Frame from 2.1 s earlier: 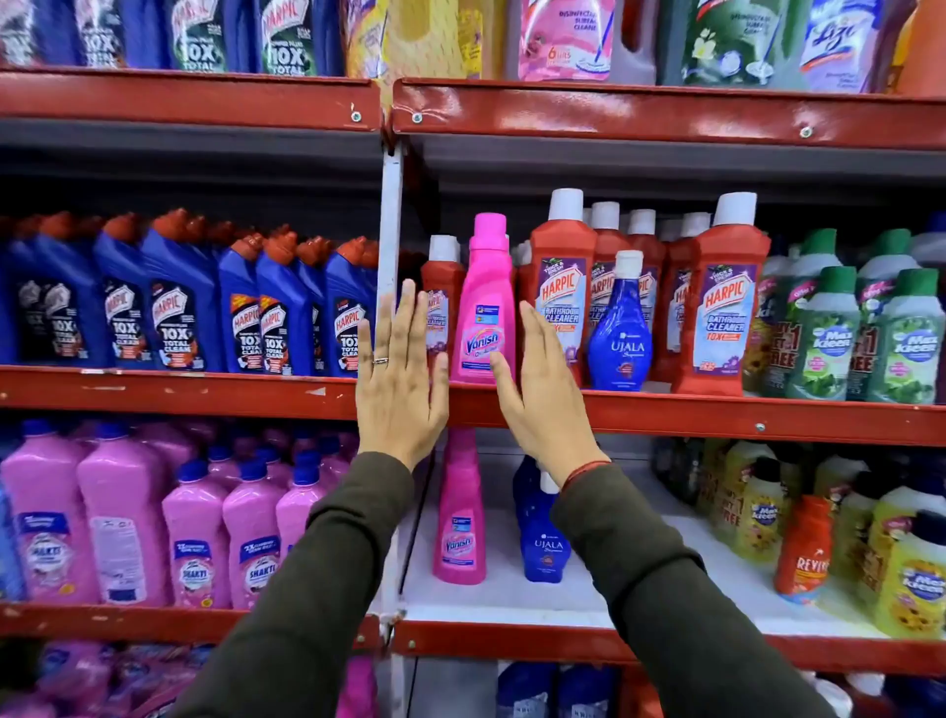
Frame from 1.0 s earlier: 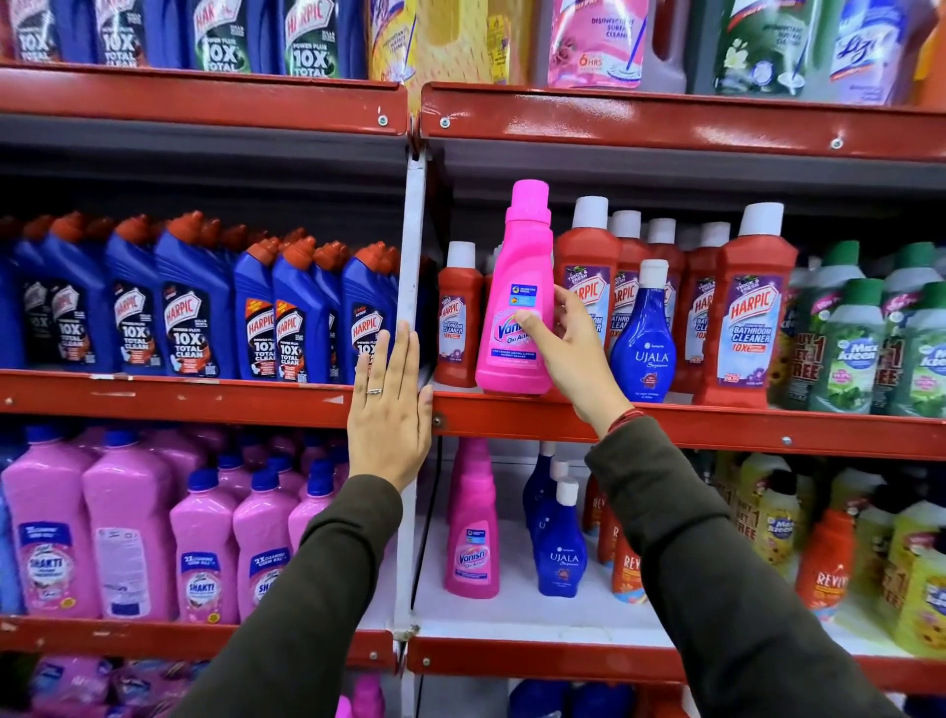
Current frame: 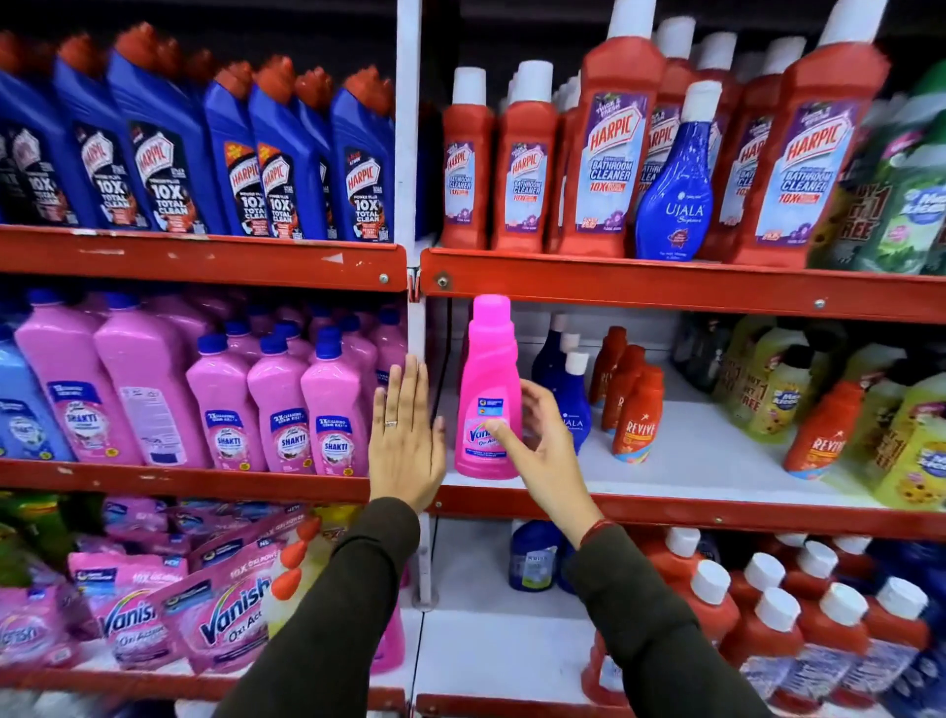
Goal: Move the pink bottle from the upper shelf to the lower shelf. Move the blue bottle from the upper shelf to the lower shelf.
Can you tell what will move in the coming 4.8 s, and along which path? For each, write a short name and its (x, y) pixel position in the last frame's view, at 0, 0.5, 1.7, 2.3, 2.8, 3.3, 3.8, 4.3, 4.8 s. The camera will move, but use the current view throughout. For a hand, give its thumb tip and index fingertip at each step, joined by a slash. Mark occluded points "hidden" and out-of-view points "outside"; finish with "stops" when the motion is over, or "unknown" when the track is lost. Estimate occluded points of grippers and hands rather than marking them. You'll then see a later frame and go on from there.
pink Vanish bottle: (489, 389) (482, 411) stops
blue Ujala bottle: (677, 185) (677, 185) (677, 185) (677, 185) (684, 188) (719, 158) (694, 257) (609, 420) (585, 433)
left hand: (433, 415)/(411, 363) (439, 454)/(410, 410) (541, 387)/(518, 329) (624, 239)/(605, 174) (609, 251)/(585, 194) (608, 254)/(585, 197) (590, 288)/(573, 229) (543, 424)/(531, 372) (515, 462)/(490, 419)
right hand: (489, 419)/(510, 382) (482, 436)/(502, 407) (593, 385)/(623, 338) (764, 211)/(803, 164) (691, 212)/(696, 180) (728, 168)/(740, 136) (695, 274)/(706, 233) (606, 435)/(615, 396) (582, 449)/(593, 417)

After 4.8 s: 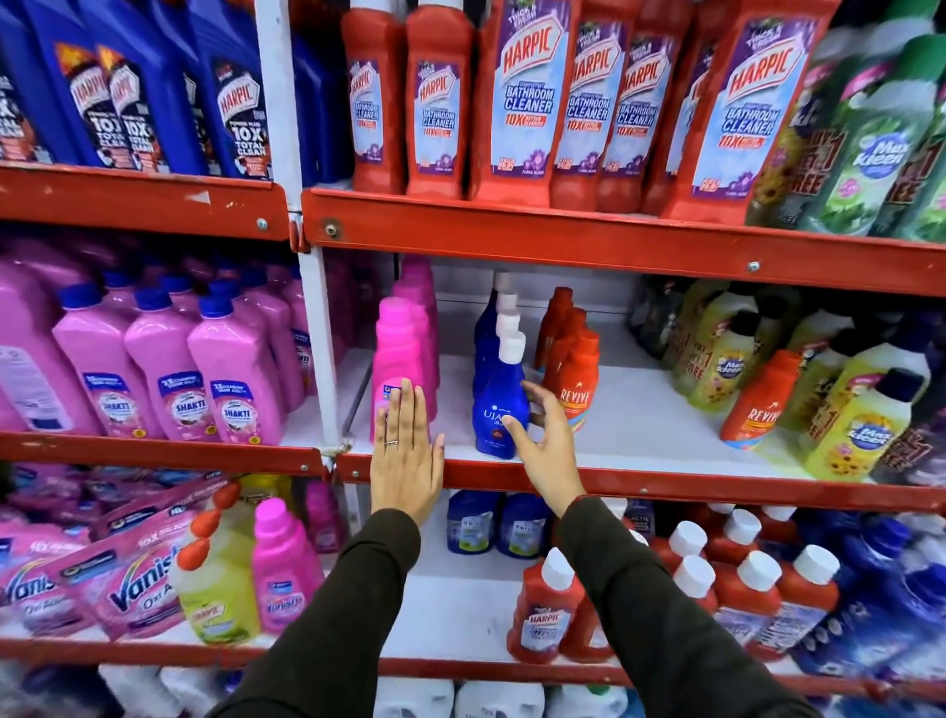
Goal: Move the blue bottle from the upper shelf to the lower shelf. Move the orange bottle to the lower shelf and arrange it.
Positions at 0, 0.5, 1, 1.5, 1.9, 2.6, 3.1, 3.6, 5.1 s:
orange Revive bottle: (760, 400) (760, 400) (760, 400) (767, 393) (755, 397) (597, 404) (586, 408) stops
left hand: (434, 431)/(407, 385) (432, 431)/(406, 385) (529, 433)/(511, 383) (531, 439)/(517, 389) (530, 439)/(518, 389) (532, 441)/(515, 390) (545, 446)/(523, 393) (573, 400)/(570, 401) (471, 395)/(493, 399)
right hand: (505, 417)/(521, 384) (504, 419)/(522, 383) (642, 415)/(664, 385) (753, 389)/(795, 392) (750, 390)/(785, 390) (594, 394)/(623, 378) (580, 401)/(613, 382) (624, 400)/(580, 400) (543, 401)/(515, 395)

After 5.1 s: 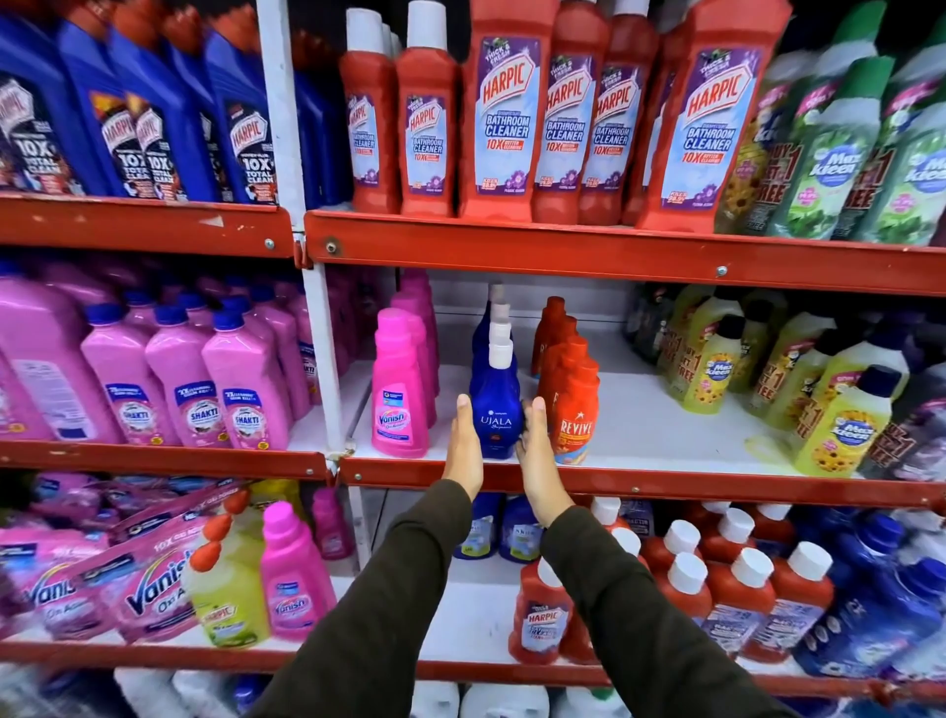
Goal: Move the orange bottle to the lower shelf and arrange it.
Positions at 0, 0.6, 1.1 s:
left hand: (465, 399)/(487, 404) (398, 415)/(396, 391) (369, 400)/(389, 399)
right hand: (533, 402)/(506, 397) (481, 413)/(464, 398) (438, 406)/(420, 409)

